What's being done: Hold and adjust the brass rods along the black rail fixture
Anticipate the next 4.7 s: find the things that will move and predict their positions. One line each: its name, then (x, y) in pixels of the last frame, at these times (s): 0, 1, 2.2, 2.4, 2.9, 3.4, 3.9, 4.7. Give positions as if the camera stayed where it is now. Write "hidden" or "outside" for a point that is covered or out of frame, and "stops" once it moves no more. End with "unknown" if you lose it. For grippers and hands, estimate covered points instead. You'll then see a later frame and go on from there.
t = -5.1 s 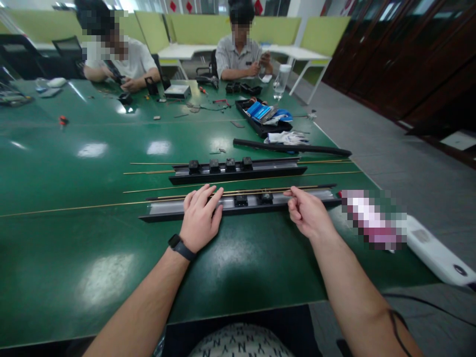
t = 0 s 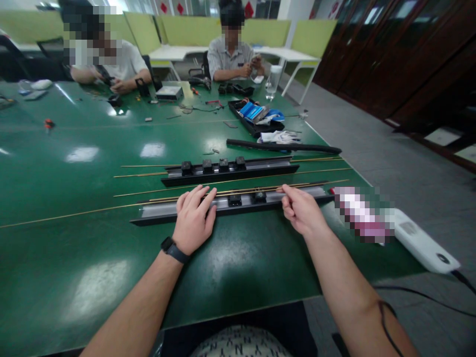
long thin brass rod: (170, 200) (171, 201) (172, 200) (180, 199) (186, 199) (190, 199) (192, 198) (194, 198)

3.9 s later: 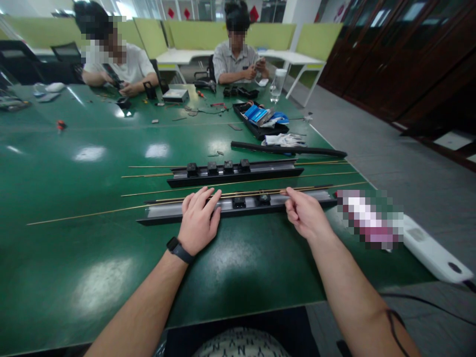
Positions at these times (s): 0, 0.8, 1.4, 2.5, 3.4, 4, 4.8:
long thin brass rod: (196, 199) (199, 200) (202, 199) (195, 199) (184, 201) (177, 200) (174, 202)

